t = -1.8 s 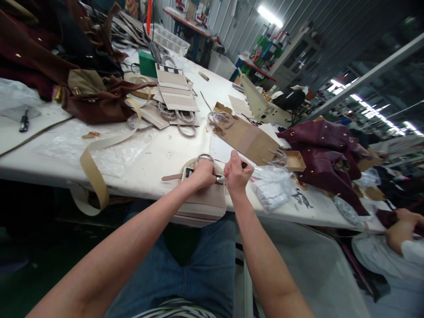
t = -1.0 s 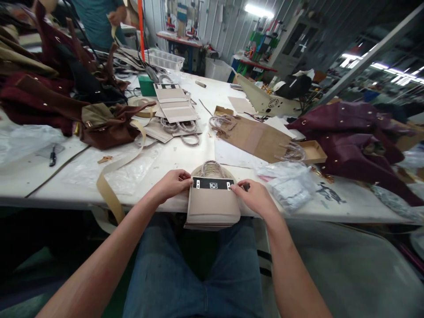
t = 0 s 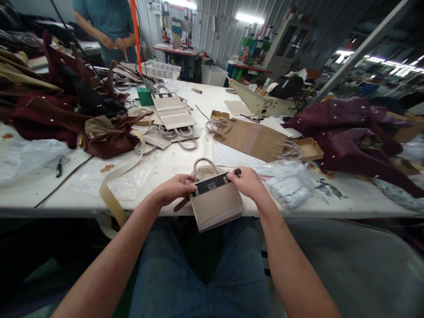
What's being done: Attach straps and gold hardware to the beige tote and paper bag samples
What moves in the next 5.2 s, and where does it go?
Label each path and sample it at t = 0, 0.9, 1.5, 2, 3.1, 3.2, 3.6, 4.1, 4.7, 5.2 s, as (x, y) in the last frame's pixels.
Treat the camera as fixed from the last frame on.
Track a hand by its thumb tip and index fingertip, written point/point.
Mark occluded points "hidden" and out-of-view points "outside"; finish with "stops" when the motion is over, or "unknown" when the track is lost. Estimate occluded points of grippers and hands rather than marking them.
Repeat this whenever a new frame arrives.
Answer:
beige tote panel with black strip: (216, 199) (214, 204) (214, 202) (214, 205) stops
black and white hand tool: (238, 173) (235, 176) (248, 179) (226, 182) (228, 185) (227, 184) (224, 183) (231, 185) (227, 188) (225, 191)
left hand: (199, 191)/(199, 186) (209, 193)/(209, 191) (210, 197)/(210, 195) (211, 196)/(210, 193) (215, 197)/(210, 193) (215, 196)/(210, 193) (213, 197)/(209, 195) stops
right hand: (229, 175)/(231, 179) (224, 179)/(226, 183) (237, 166)/(241, 180) (239, 159)/(239, 183) (237, 167)/(237, 189) (233, 165)/(235, 187) (230, 166)/(232, 188) (245, 161)/(243, 184) (227, 170)/(231, 190) (238, 166)/(240, 190)

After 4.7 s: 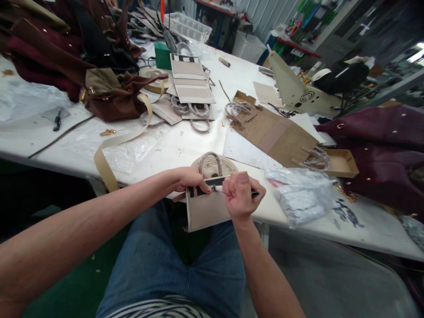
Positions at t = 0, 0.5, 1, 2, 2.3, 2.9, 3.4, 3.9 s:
black and white hand tool: (236, 191) (233, 193) (220, 186) (231, 190) (224, 189) (227, 193) (228, 196) (218, 199)
right hand: (244, 169)/(239, 192) (261, 168)/(251, 196) (227, 138)/(235, 160) (259, 153)/(252, 182) (253, 153)/(246, 183) (251, 173)/(246, 198) (246, 167)/(242, 195) (235, 173)/(233, 199)

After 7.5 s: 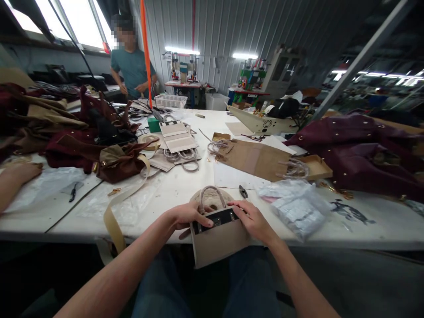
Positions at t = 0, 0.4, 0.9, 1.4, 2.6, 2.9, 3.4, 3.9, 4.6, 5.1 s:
beige tote panel with black strip: (219, 235) (215, 223) (210, 223) (212, 212) (208, 215) stops
long beige tape strip: (110, 218) (110, 218) (110, 218) (110, 218) (110, 228) (118, 231) (107, 241) (137, 245) (143, 265) (122, 267)
right hand: (234, 207)/(227, 204) (230, 197)/(228, 198) (228, 199)/(229, 200) (223, 189)/(224, 190) (210, 208)/(209, 203) (210, 208)/(209, 203) (174, 239)/(175, 218) outside/(127, 307) (203, 281)/(195, 289) (230, 289)/(221, 268)

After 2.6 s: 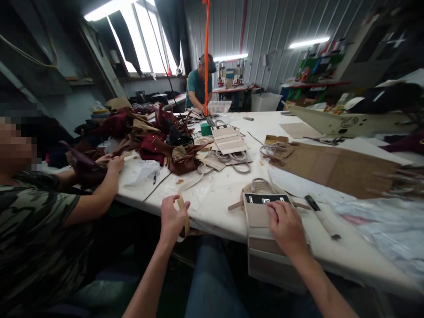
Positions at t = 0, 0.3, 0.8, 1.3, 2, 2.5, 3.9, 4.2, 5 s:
long beige tape strip: (182, 208) (185, 212) (187, 215) (215, 222) (220, 240) (200, 236) (204, 230) (201, 229) (193, 192)
left hand: (187, 203)/(181, 199) (195, 226)/(190, 225) (195, 216)/(198, 213) (191, 187)/(206, 188) (231, 241)/(225, 232) (250, 270)/(264, 277) (291, 250)/(289, 266) (289, 250)/(281, 263) (266, 202)/(257, 203)
right hand: (271, 211)/(269, 206) (272, 211)/(269, 206) (242, 228)/(241, 210) (220, 301)/(213, 265) (278, 273)/(270, 278) (308, 297)/(295, 271) (278, 275)/(268, 268) (308, 245)/(302, 236) (278, 200)/(281, 190)

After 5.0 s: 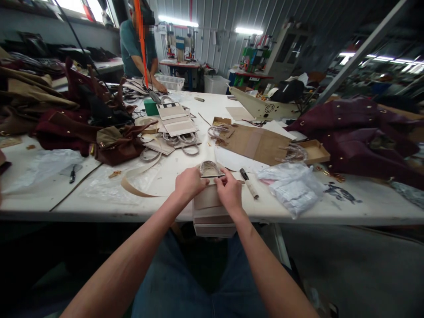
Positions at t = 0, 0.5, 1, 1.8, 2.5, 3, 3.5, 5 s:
long beige tape strip: (127, 185) (129, 186) (127, 185) (135, 188) (134, 208) (136, 213) (141, 212) (153, 220)
left hand: (208, 181)/(201, 183) (206, 181)/(202, 182) (205, 181)/(200, 182) (208, 178)/(206, 187) (205, 196)/(204, 203) (201, 195)/(199, 202) (201, 202)/(203, 210) (205, 200)/(205, 211)
right hand: (218, 177)/(220, 167) (217, 180)/(217, 171) (216, 179)/(216, 175) (211, 181)/(210, 185) (211, 193)/(207, 188) (207, 190)/(208, 184) (204, 186)/(205, 189) (198, 184)/(195, 186)

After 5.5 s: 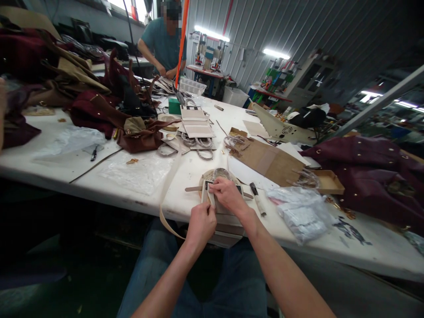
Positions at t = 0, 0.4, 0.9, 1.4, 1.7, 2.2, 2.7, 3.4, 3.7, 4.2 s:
long beige tape strip: (162, 215) (169, 214) (165, 222) (191, 217) (196, 221) (196, 222) (197, 221) (198, 218) (184, 220) (155, 195)
left hand: (217, 205)/(216, 217) (231, 218)/(227, 236) (225, 222)/(225, 238) (244, 213)/(247, 225) (245, 215)/(249, 230) (243, 214)/(248, 228) (244, 213)/(248, 227) (253, 216)/(255, 233) (245, 229)/(243, 249) (205, 185)/(196, 187)
right hand: (210, 188)/(207, 192) (209, 187)/(208, 194) (238, 192)/(226, 209) (244, 190)/(240, 192) (242, 187)/(238, 189) (241, 187)/(237, 192) (241, 187)/(237, 185) (239, 191)/(238, 198) (238, 192)/(237, 194) (245, 186)/(245, 191)

